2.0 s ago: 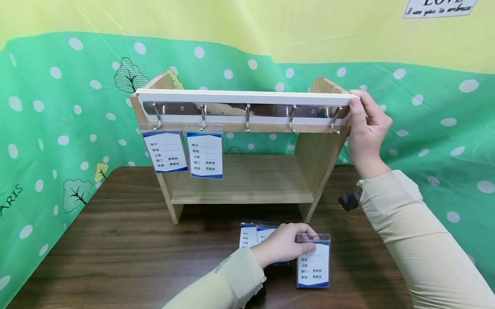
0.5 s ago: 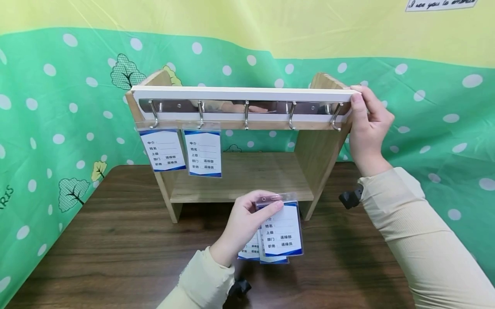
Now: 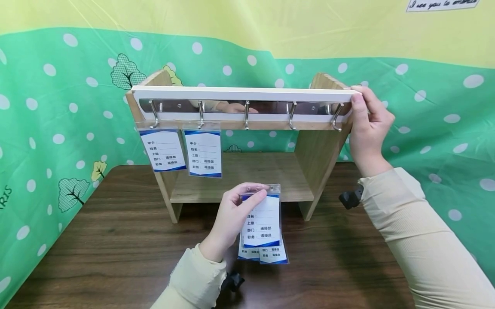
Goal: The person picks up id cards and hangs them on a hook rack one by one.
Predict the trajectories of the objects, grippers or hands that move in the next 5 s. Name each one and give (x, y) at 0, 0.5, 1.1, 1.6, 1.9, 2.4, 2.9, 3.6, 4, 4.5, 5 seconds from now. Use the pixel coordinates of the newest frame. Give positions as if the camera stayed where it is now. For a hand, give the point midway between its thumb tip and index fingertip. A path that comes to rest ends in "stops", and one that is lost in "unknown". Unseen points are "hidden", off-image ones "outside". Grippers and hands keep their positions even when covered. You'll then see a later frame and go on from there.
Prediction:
blue and white ID card: (261, 218) (259, 214) (260, 215) (260, 218) (260, 219) (259, 220) (261, 217) (261, 209) (259, 200) (252, 184) (247, 166)
left hand: (274, 192) (270, 188) (271, 190) (271, 195) (271, 195) (271, 195) (273, 193) (272, 188) (270, 178) (261, 159) (254, 139)

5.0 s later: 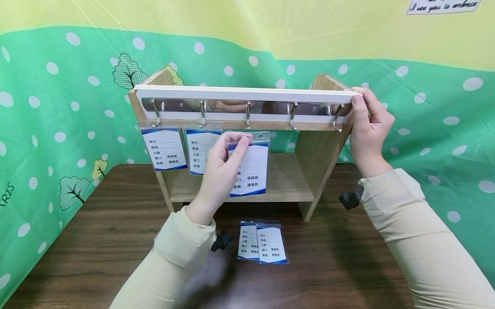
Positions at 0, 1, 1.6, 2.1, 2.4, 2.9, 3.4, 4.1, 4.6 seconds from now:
blue and white ID card: (248, 166) (247, 158) (248, 155) (247, 153) stops
left hand: (255, 139) (253, 125) (253, 125) (250, 122) (249, 119) (242, 131) (235, 158) (247, 179) (258, 189)

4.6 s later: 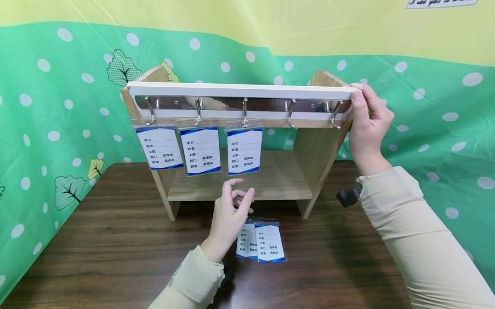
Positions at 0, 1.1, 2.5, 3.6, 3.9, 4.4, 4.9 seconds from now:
blue and white ID card: (270, 242) (270, 242) (270, 242) (271, 244) (269, 248) (267, 251) (266, 252)
left hand: (255, 187) (272, 216) (271, 242) (271, 238) (270, 240) (267, 241) (269, 245)

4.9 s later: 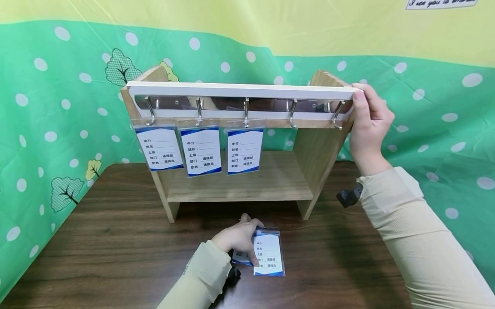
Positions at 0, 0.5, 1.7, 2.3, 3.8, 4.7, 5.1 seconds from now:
blue and white ID card: (268, 253) (268, 246) (279, 240) (274, 201) (289, 154) stops
left hand: (269, 246) (270, 233) (290, 220) (278, 182) (298, 123) stops

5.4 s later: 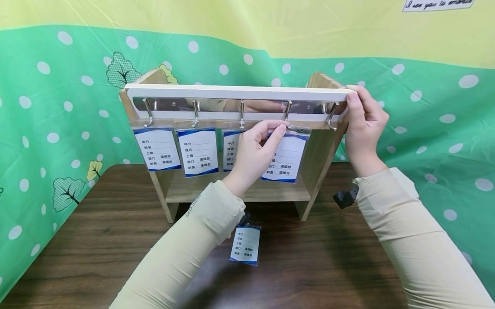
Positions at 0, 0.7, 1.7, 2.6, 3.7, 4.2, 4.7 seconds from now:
left hand: (293, 126) (291, 123) (285, 136) (274, 162) (272, 188) (263, 194) (260, 202)

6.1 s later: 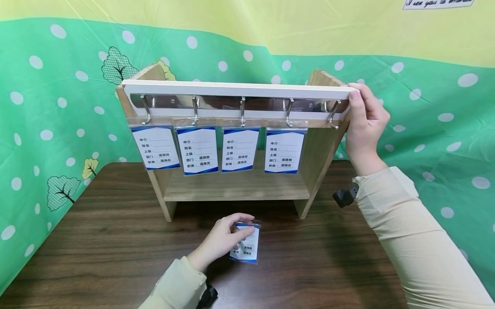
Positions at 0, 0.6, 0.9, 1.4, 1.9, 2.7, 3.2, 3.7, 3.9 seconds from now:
left hand: (261, 225) (261, 232) (262, 240) (256, 243) stops

